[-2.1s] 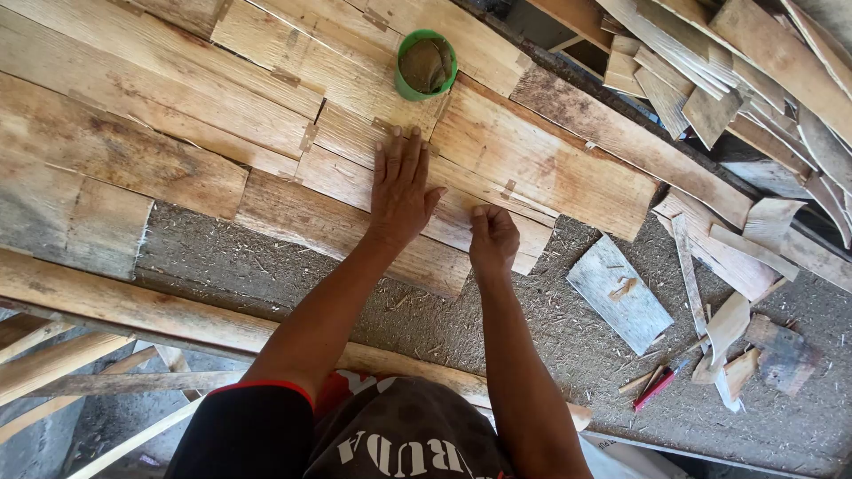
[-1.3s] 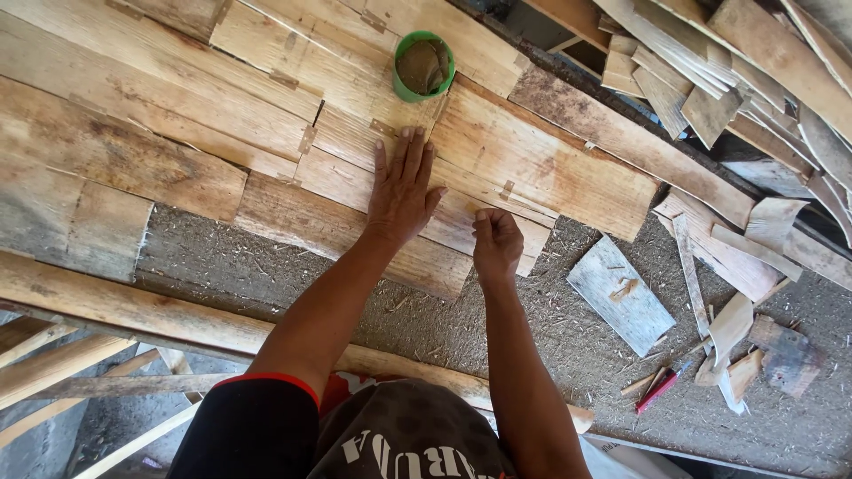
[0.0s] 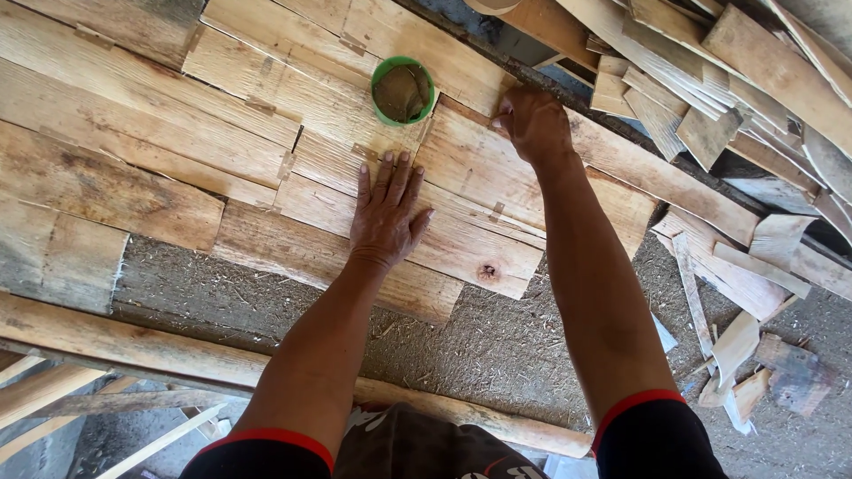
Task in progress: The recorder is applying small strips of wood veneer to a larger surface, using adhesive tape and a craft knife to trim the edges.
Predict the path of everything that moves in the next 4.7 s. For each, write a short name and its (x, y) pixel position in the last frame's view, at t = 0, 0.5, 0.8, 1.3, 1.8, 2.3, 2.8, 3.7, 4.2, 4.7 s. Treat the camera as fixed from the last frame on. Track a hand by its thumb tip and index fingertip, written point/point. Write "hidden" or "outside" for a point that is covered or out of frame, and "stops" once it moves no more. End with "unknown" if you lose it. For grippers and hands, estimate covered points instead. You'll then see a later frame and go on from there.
right hand: (493, 120)/(504, 115) (491, 125)/(520, 111) (494, 113)/(518, 111) (494, 104)/(510, 108) (490, 112)/(518, 110) (484, 117)/(514, 108) (495, 102)/(516, 103) (483, 103)/(515, 105) (483, 109)/(515, 107) (479, 122)/(514, 98)

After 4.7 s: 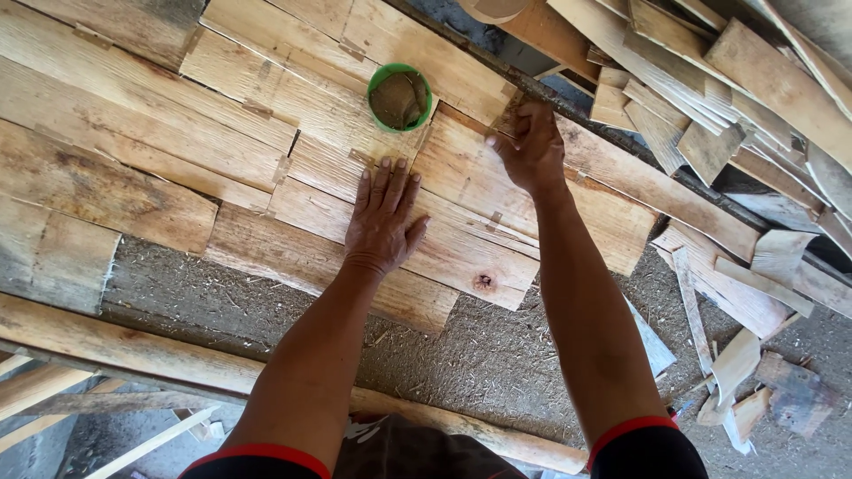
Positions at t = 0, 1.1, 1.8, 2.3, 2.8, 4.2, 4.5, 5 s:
small brown tape piece: hidden (519, 116) (509, 118) (501, 120) (501, 117) hidden hidden hidden
right hand: (483, 137)/(519, 114) (531, 108)/(525, 82) (500, 126)/(505, 84) (515, 116)/(505, 90) (516, 98)/(522, 86) (493, 105)/(493, 103) (510, 166)/(512, 163) (494, 318)/(496, 313)

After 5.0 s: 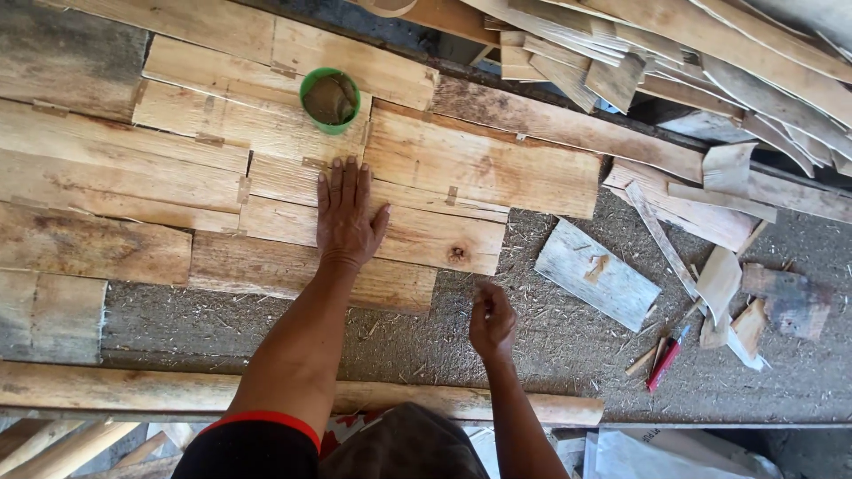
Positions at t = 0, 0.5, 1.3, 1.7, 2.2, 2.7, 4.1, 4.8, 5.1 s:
small brown tape piece: hidden hidden hidden hidden hidden hidden (460, 374) (481, 389) (472, 392)
left hand: (388, 205)/(362, 162) (387, 204)/(360, 161) (389, 199)/(361, 156) (389, 198)/(362, 156) (389, 198)/(361, 156) (394, 205)/(366, 162) (456, 371)/(457, 364) (480, 387)/(478, 381) (467, 383)/(464, 379)
right hand: (480, 291)/(479, 286) (457, 126)/(461, 113) (434, 67)/(439, 67) (435, 76)/(436, 71) (432, 95)/(436, 78) (463, 307)/(464, 300) (468, 371)/(465, 369) (485, 392)/(483, 386) (485, 387)/(480, 381)

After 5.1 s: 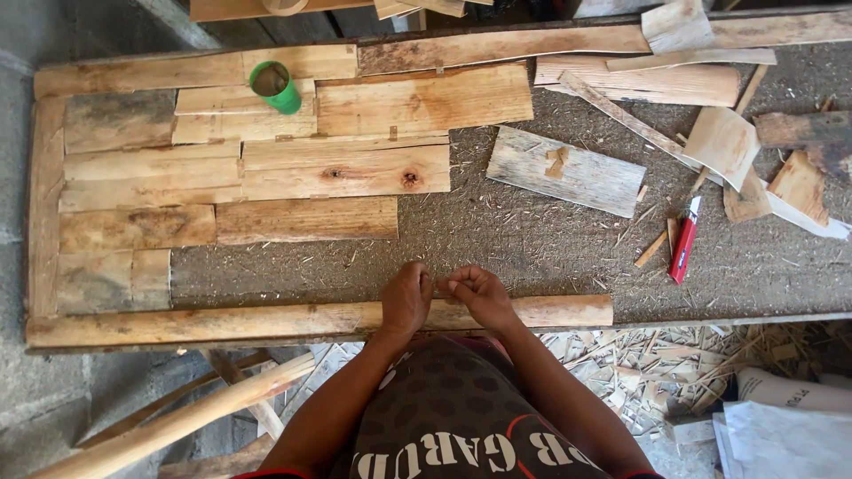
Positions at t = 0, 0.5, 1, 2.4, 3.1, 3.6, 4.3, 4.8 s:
small brown tape piece: (439, 286) (346, 312) hidden hidden hidden hidden hidden hidden
short brown gummed tape strip: hidden hidden hidden (554, 171) (394, 240) (328, 168) (291, 89) (288, 88)
left hand: (428, 275)/(426, 273) (343, 311)/(342, 314) (353, 392)/(349, 394) (358, 336)/(349, 356) (391, 240)/(392, 237) (318, 166)/(319, 167) (267, 100)/(270, 97) (264, 88)/(271, 92)
right hand: (454, 282)/(449, 279) (482, 260)/(483, 260) (528, 224)/(530, 225) (542, 184)/(534, 184) (400, 237)/(400, 235) (341, 171)/(339, 168) (294, 85)/(301, 70) (298, 88)/(308, 70)

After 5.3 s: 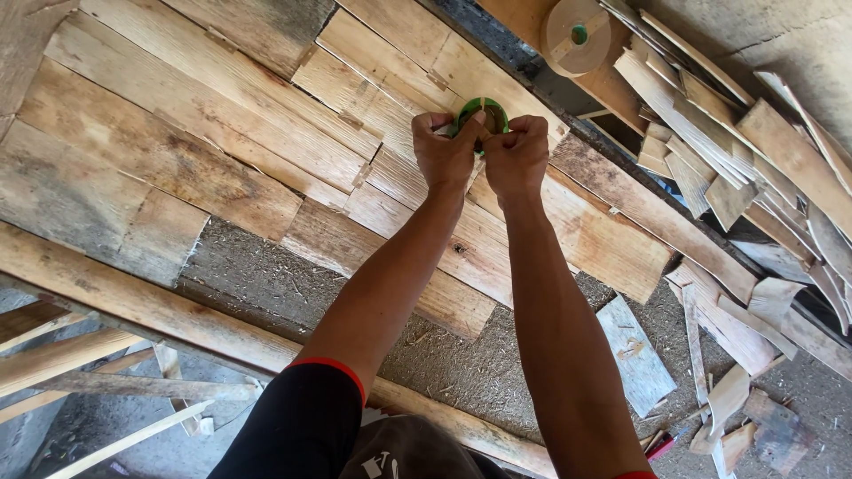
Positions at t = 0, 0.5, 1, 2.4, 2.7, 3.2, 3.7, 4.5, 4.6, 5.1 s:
green cup with sponge: (482, 120) (482, 120) (482, 120) (475, 130) (529, 106) stops
short brown gummed tape strip: (485, 133) (488, 130) (486, 131) (457, 70) (450, 75) (460, 80) (464, 89) (519, 192) (523, 194) (601, 162)
left hand: (482, 111)/(447, 117) (475, 112)/(447, 92) (475, 125)/(462, 90) (444, 75)/(439, 57) (445, 70)/(441, 58) (452, 79)/(443, 60) (450, 90)/(448, 71) (513, 190)/(507, 164) (518, 193)/(513, 166) (538, 181)/(548, 162)
right hand: (489, 132)/(511, 125) (497, 137)/(516, 123) (492, 137)/(516, 122) (456, 152)/(515, 96) (504, 122)/(570, 78) (507, 118)/(564, 78) (500, 120)/(572, 65) (525, 200)/(527, 192) (529, 201)/(531, 193) (587, 172)/(594, 158)

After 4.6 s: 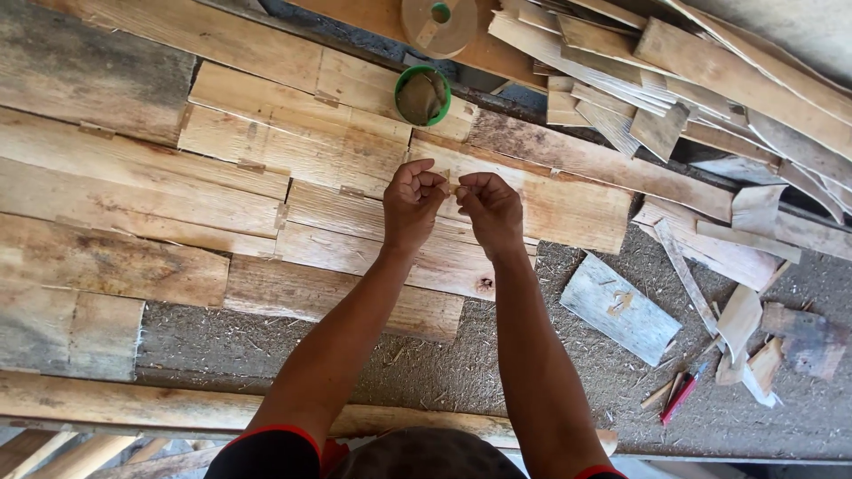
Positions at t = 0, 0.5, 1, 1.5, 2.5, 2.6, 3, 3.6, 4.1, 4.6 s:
short brown gummed tape strip: (453, 185) (518, 129) hidden hidden (486, 111) (485, 105) (475, 114) (468, 115) (481, 106) (467, 116)
left hand: (445, 186)/(433, 162) (465, 168)/(467, 146) (474, 161)/(467, 116) (481, 159)/(463, 113) (465, 157)/(464, 124) (466, 159)/(464, 123) (456, 159)/(459, 134) stops
right hand: (460, 189)/(461, 182) (508, 143)/(510, 128) (499, 117)/(510, 117) (494, 119)/(507, 119) (495, 113)/(505, 103) (494, 113)/(505, 98) (473, 114)/(493, 95) (480, 112)/(497, 88) (495, 114)/(511, 101) (484, 118)/(501, 105)

